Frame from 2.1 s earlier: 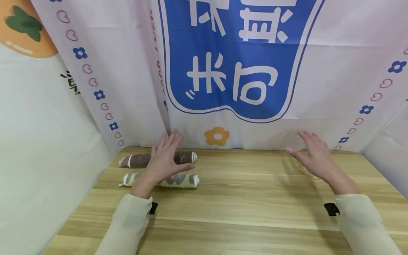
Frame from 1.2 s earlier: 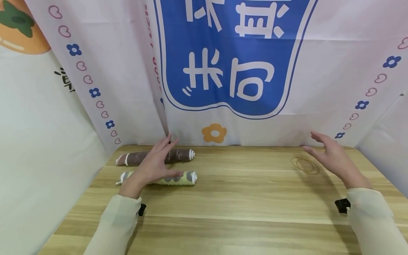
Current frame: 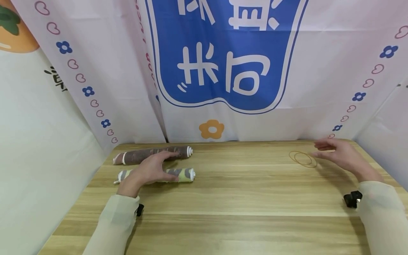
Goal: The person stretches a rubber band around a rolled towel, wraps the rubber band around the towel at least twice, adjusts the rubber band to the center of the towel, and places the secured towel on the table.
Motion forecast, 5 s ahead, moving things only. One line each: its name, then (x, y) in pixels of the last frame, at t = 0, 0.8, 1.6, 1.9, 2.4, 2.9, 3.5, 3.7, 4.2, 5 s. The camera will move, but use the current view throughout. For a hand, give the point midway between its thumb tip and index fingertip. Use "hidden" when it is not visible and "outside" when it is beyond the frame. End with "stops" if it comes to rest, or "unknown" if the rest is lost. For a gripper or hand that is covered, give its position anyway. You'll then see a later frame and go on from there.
yellow and gray rolled towel: (156, 176) (157, 175) (156, 176) (156, 175) (157, 175) (157, 175) (159, 175) (162, 174) (172, 175) (181, 172)
yellow rubber band: (305, 160) (305, 160) (305, 159) (305, 159) (305, 159) (306, 159) (307, 159) (309, 156) (307, 155) (292, 152)
left hand: (174, 166) (175, 169) (174, 175) (174, 176) (176, 175) (177, 176) (179, 173) (182, 171) (191, 170) (198, 168)
right hand: (306, 148) (306, 157) unknown

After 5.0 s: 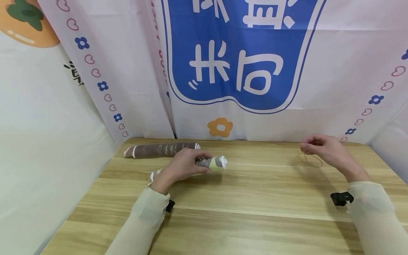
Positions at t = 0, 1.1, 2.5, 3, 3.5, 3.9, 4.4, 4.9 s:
yellow and gray rolled towel: (189, 169) (209, 166) (220, 168) stops
yellow rubber band: (302, 154) (283, 149) (263, 153) (254, 157) (246, 159) (241, 158) stops
left hand: (206, 165) (226, 162) (237, 166) (239, 166) (240, 164) (238, 165) (239, 161) (239, 161)
right hand: (294, 146) (273, 142) (256, 146) (249, 151) (246, 156) stops

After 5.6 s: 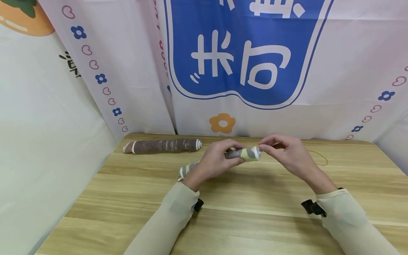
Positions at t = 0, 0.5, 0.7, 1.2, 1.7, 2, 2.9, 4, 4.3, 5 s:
yellow and gray rolled towel: (221, 161) (217, 158) (216, 157) (216, 156) (214, 154) (214, 154) (211, 153) (210, 160) (210, 160) (214, 162)
yellow rubber band: (251, 150) (249, 147) (248, 147) (244, 149) (242, 146) (243, 146) (237, 144) (235, 151) (242, 144) (239, 150)
left hand: (239, 154) (234, 149) (233, 147) (232, 144) (230, 140) (230, 140) (224, 134) (221, 137) (221, 135) (226, 140)
right hand: (255, 148) (253, 151) (251, 152) (240, 162) (242, 157) (244, 155) (239, 172) (235, 163) (247, 143) (240, 153)

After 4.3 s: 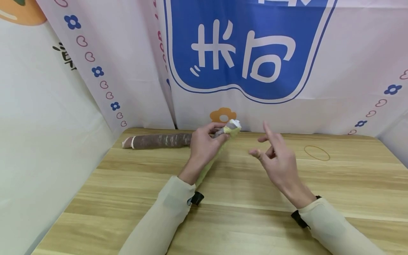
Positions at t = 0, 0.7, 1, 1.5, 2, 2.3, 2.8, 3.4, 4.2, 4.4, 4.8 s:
yellow and gray rolled towel: (211, 156) (215, 159) (214, 156) (217, 152) (220, 151) (223, 152) (221, 152) (219, 154) (216, 160) stops
yellow rubber band: (244, 140) (242, 147) (245, 139) (243, 140) (247, 140) (251, 140) (249, 143) (247, 145) (246, 157) stops
left hand: (222, 131) (227, 135) (226, 132) (229, 129) (234, 132) (239, 135) (238, 139) (237, 145) (237, 156) stops
right hand: (249, 139) (242, 150) (248, 140) (239, 148) (242, 145) (243, 143) (245, 143) (243, 145) (236, 160) stops

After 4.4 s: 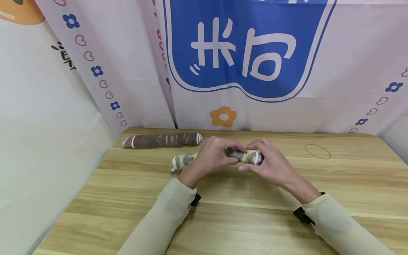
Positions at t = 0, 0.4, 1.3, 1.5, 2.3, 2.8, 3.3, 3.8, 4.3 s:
yellow and gray rolled towel: (217, 159) (218, 160) (219, 160) (219, 159) (221, 164) (223, 166) (222, 163) (221, 160) (218, 160)
yellow rubber band: (247, 157) (247, 157) (245, 153) (244, 151) (242, 145) (243, 146) (241, 140) (241, 137) (233, 132)
left hand: (237, 155) (240, 155) (235, 146) (234, 143) (231, 137) (233, 139) (230, 134) (229, 130) (221, 124)
right hand: (236, 159) (236, 160) (238, 155) (238, 154) (242, 155) (242, 157) (239, 155) (244, 154) (244, 159)

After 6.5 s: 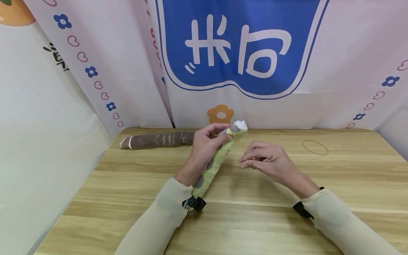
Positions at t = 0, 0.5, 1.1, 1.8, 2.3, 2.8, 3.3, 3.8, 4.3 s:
left hand: (225, 131) (225, 133) (227, 136) (227, 135) (226, 134) (229, 133) (233, 134) (233, 138) (235, 141)
right hand: (236, 164) (235, 161) (237, 148) (244, 136) (242, 142) (239, 144) (240, 143) (240, 141) (243, 140)

